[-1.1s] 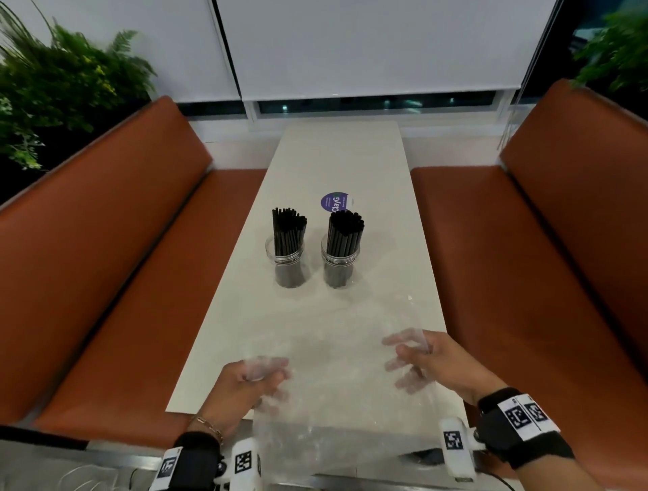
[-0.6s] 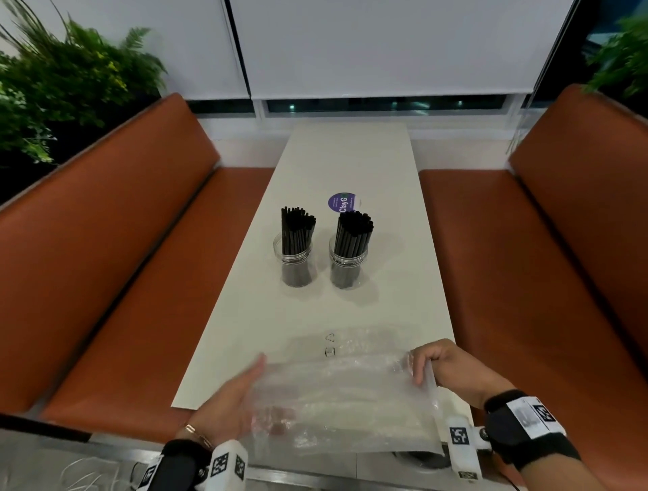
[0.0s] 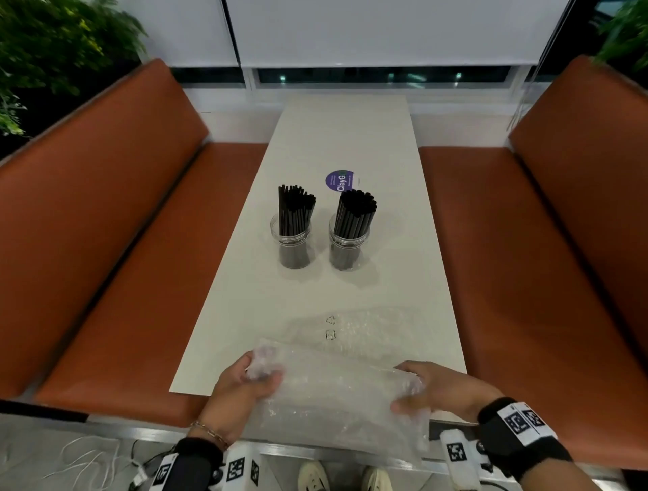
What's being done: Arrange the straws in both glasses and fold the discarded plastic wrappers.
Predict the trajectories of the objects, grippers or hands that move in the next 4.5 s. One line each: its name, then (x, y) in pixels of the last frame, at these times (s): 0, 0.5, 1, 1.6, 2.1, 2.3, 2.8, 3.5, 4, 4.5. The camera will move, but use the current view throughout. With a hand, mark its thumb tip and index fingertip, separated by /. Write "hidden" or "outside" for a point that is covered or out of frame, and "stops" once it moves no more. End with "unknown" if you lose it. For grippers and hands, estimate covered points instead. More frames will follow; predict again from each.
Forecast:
clear plastic wrapper: (336, 399) (343, 369) (342, 367) (344, 371) (342, 367) (351, 335) (352, 336) (352, 343) (349, 355) (354, 376)
clear plastic wrapper with recycling marks: (354, 334) (354, 334) (354, 334) (354, 334) (354, 334) (354, 335) (353, 338) (352, 343) (349, 355) (354, 376)
left hand: (288, 374)/(275, 347) (284, 373)/(276, 335) (279, 343)/(288, 342) (253, 352)/(274, 356) (284, 381)/(283, 334) (299, 361)/(292, 319) (309, 343)/(278, 310) (342, 364)/(347, 328) (341, 333)/(352, 332) (331, 345)/(341, 334)
right hand: (389, 404)/(385, 377) (425, 310)/(394, 320) (408, 342)/(398, 338) (435, 346)/(412, 351) (406, 372)/(399, 348) (409, 330)/(410, 300) (399, 331)/(430, 313) (373, 298)/(373, 283) (357, 358)/(356, 332) (390, 358)/(373, 355)

